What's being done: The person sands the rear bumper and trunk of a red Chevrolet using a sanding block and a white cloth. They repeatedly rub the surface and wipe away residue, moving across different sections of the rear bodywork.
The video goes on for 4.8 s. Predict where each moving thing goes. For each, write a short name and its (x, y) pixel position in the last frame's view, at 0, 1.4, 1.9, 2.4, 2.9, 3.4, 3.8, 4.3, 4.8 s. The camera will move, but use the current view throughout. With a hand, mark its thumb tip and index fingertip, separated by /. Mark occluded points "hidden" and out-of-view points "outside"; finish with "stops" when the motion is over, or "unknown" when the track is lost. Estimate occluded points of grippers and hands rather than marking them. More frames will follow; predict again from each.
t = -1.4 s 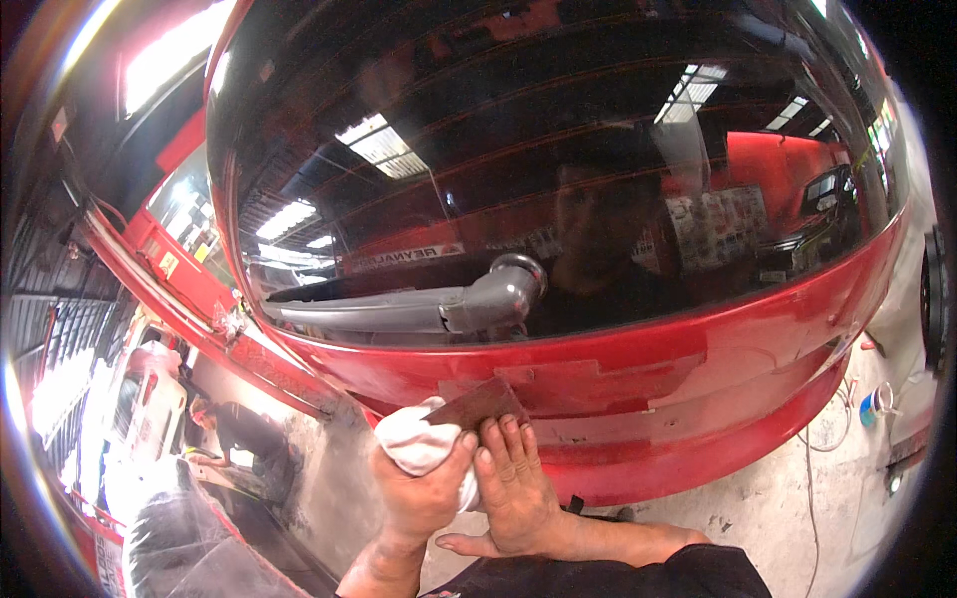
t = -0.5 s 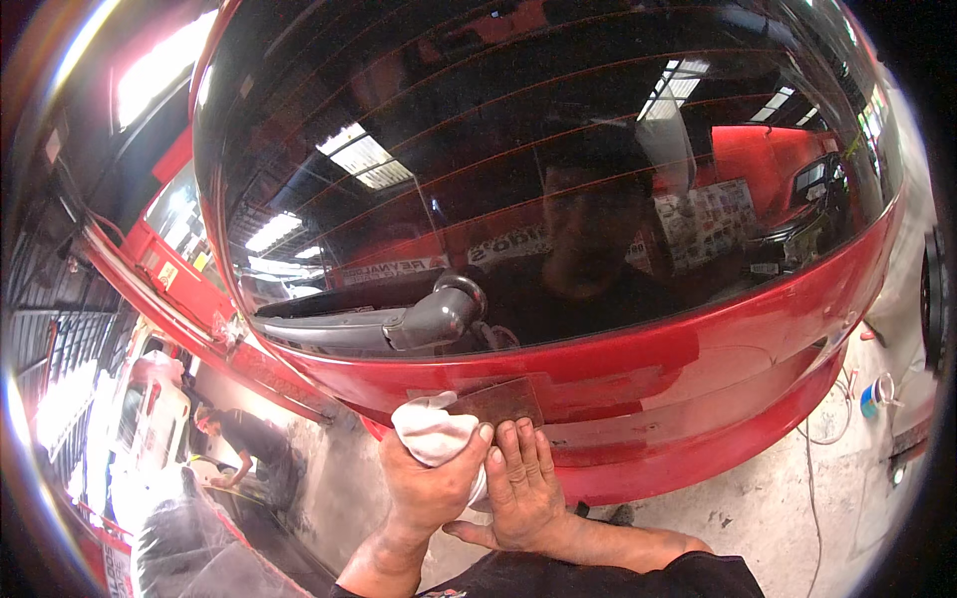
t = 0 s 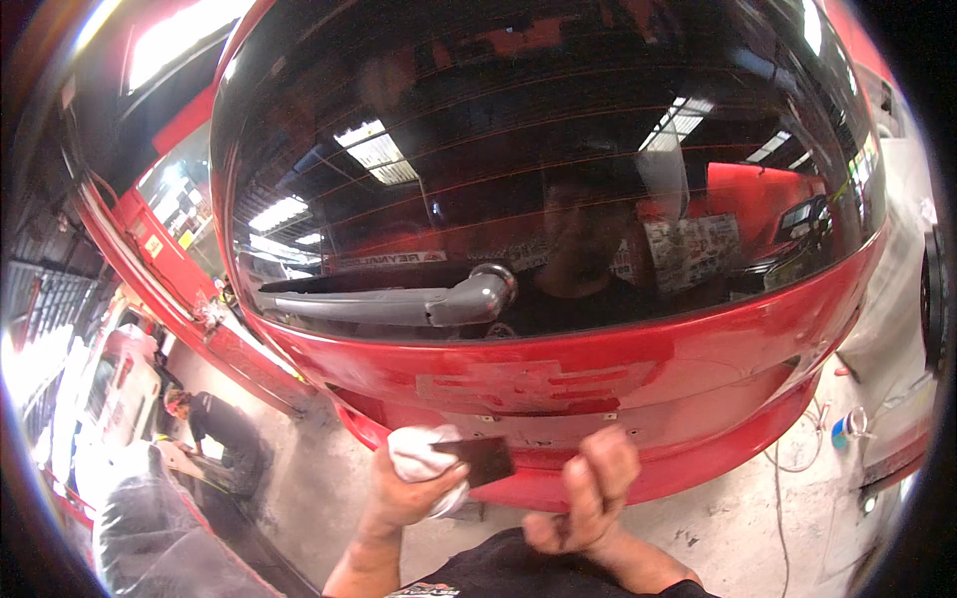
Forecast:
brown rectangular sanding sheet: (478, 459) (442, 411) (449, 408) (457, 417) (479, 429) (481, 420) (481, 421) (425, 507) (372, 498)
crumpled white cloth: (423, 457) (413, 434) (420, 440) (423, 448) (439, 453) (440, 453) (448, 456) (410, 533) (360, 517)
left hand: (462, 463)/(449, 454) (438, 436)/(438, 431) (453, 431)/(447, 432) (463, 434)/(447, 426) (488, 442)/(476, 437) (474, 441)/(468, 446) (497, 447)/(475, 437) (422, 520)/(405, 518) (366, 509)/(355, 503)
right hand: (520, 516)/(572, 448) (426, 517)/(429, 446) (461, 510)/(454, 437) (475, 519)/(475, 454) (533, 531)/(536, 491) (479, 536)/(467, 468) (500, 523)/(496, 466) (472, 425)/(439, 379) (608, 382)/(681, 340)

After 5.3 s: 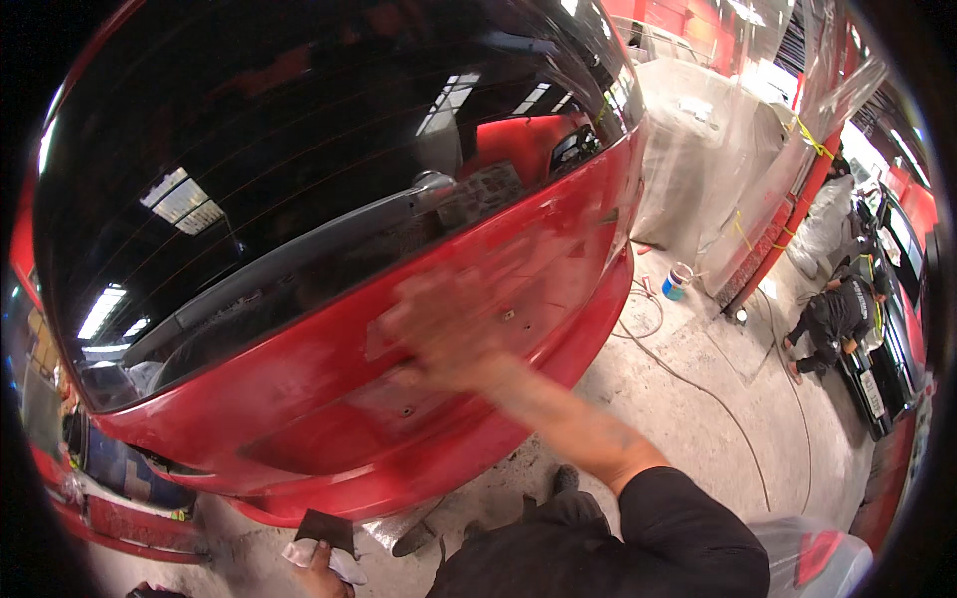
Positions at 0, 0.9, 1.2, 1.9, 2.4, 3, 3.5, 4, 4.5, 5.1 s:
brown rectangular sanding sheet: (325, 534) (435, 361) (449, 349) (431, 370) (428, 370) (432, 358) (445, 329) (438, 369) (461, 367) (491, 343)
crumpled white cloth: (318, 558) (419, 405) (437, 395) (419, 418) (411, 410) (413, 395) (421, 374) (420, 409) (441, 406) (476, 380)
left hand: (317, 543)/(301, 530) (438, 378)/(434, 388) (450, 370)/(447, 380) (440, 393)/(431, 399) (437, 377)/(432, 387) (440, 370)/(417, 372) (451, 350)/(432, 349) (440, 375)/(418, 378) (474, 371)/(444, 376) (505, 351)/(467, 356)
right hand: (398, 374)/(396, 302) (598, 392)/(594, 369) (543, 376)/(526, 377) (457, 372)/(431, 392) (455, 369)/(445, 397) (457, 363)/(466, 398) (469, 340)/(464, 378) (460, 375)/(449, 402) (483, 368)/(461, 381) (511, 342)/(514, 373)

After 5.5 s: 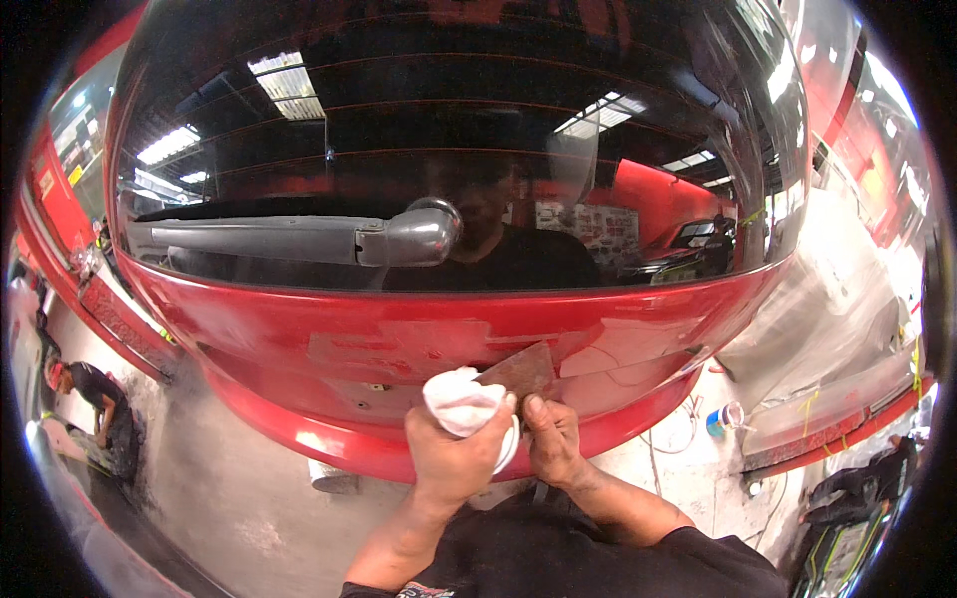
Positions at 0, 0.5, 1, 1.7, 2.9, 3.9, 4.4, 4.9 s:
brown rectangular sanding sheet: (517, 374) (521, 374) (480, 403) (459, 436) (335, 366) (409, 486) (452, 530) (488, 563)
crumpled white cloth: (465, 402) (477, 410) (439, 443) (419, 466) (301, 396) (396, 513) (471, 595) (481, 585)
left hand: (508, 402)/(485, 393) (521, 398)/(497, 385) (479, 428)/(463, 423) (452, 453)/(429, 443) (336, 379)/(326, 379) (406, 496)/(379, 481) (468, 590)/(457, 581) (493, 576)/(475, 572)
right hand: (529, 401)/(515, 437) (532, 401)/(522, 438) (507, 421)/(496, 449) (542, 361)/(616, 293) (570, 477)/(572, 468) (472, 386)/(437, 347) (599, 376)/(647, 308) (648, 507)/(652, 471)

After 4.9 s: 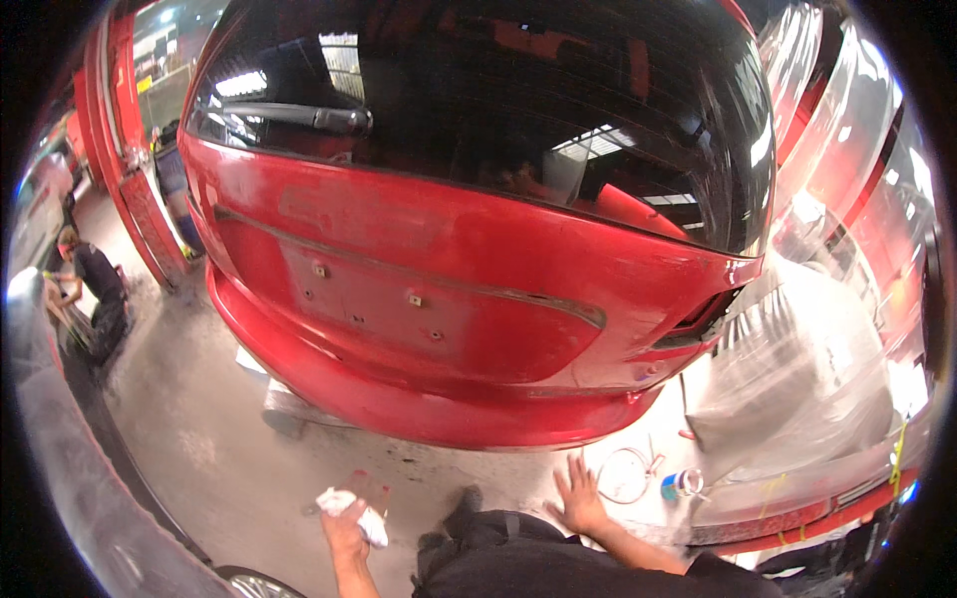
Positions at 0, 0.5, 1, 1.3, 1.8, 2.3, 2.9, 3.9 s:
brown rectangular sanding sheet: (365, 492) (490, 298) (510, 311) (497, 311) (500, 319) (493, 318) (485, 299) (389, 416)
crumpled white cloth: (350, 511) (451, 311) (472, 323) (458, 324) (470, 334) (458, 331) (445, 305) (382, 450)
left hand: (364, 507)/(350, 496) (486, 311)/(476, 312) (498, 320)/(485, 320) (492, 321)/(475, 320) (494, 331)/(475, 316) (485, 325)/(470, 324) (485, 308)/(469, 304) (384, 429)/(375, 416)
right hand: (547, 507)/(560, 470) (573, 490)/(582, 467) (566, 418)/(563, 403) (554, 408)/(549, 394) (501, 401)/(512, 333) (498, 398)/(507, 334) (534, 405)/(542, 374) (467, 276)/(472, 226)

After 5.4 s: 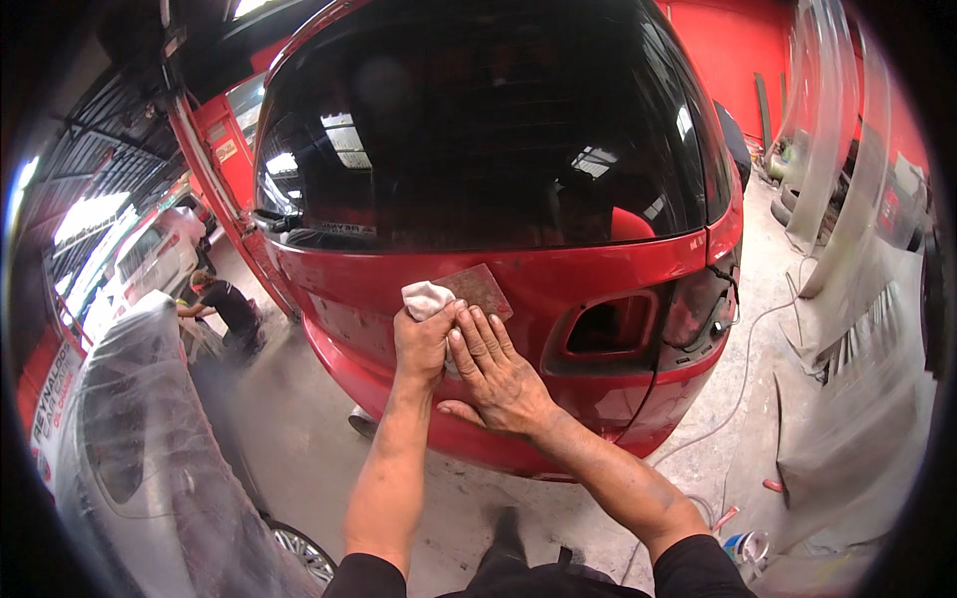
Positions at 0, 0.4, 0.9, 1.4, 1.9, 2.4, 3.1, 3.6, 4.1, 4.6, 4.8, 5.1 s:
brown rectangular sanding sheet: (474, 295) (495, 289) (501, 290) (506, 297) (496, 295) (501, 294) (505, 300) (487, 291) (503, 303) (495, 295) (494, 294) (423, 350)
crumpled white cloth: (428, 302) (452, 297) (459, 293) (466, 297) (452, 295) (461, 294) (466, 295) (448, 285) (467, 297) (454, 293) (453, 294) (382, 364)
left hand: (457, 301)/(454, 303) (483, 300)/(478, 303) (487, 299)/(481, 297) (495, 303)/(486, 300) (488, 302)/(479, 299) (487, 299)/(480, 297) (489, 300)/(481, 295) (478, 293)/(470, 288) (493, 303)/(482, 297) (481, 298)/(475, 296) (483, 297)/(476, 292) (408, 357)/(401, 357)
right hand: (442, 407)/(455, 327) (457, 397)/(491, 314) (448, 399)/(494, 317) (452, 413)/(498, 329) (466, 428)/(508, 351) (525, 364)/(573, 293) (620, 245)/(666, 197) unknown

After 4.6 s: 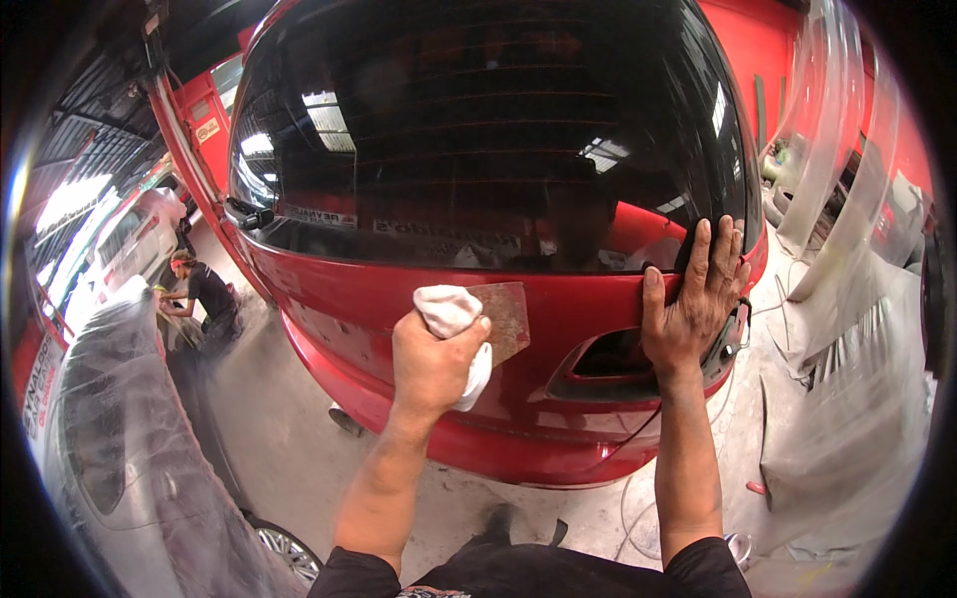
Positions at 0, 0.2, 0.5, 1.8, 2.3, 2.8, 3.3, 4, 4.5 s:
brown rectangular sanding sheet: (499, 317) (498, 316) (412, 375) (404, 569) outside (320, 591) (266, 532) (223, 451) (248, 438)
crumpled white cloth: (450, 314) (449, 314) (366, 391) (398, 583) outside outside (251, 537) (210, 449) (237, 426)
left hand: (483, 321)/(475, 318) (486, 320)/(476, 312) (395, 383)/(387, 383) (402, 575)/(397, 574) outside (316, 596)/(312, 595) (258, 532)/(255, 532) (218, 450)/(218, 447) (239, 435)/(237, 431)
right hand: (653, 269)/(707, 220) (655, 271)/(708, 222) (640, 267)/(692, 219) (328, 293)/(299, 254) (448, 463)/(435, 431) (350, 420)/(338, 393) (331, 394)/(335, 371) (457, 499)/(476, 491) (328, 453)/(337, 436)

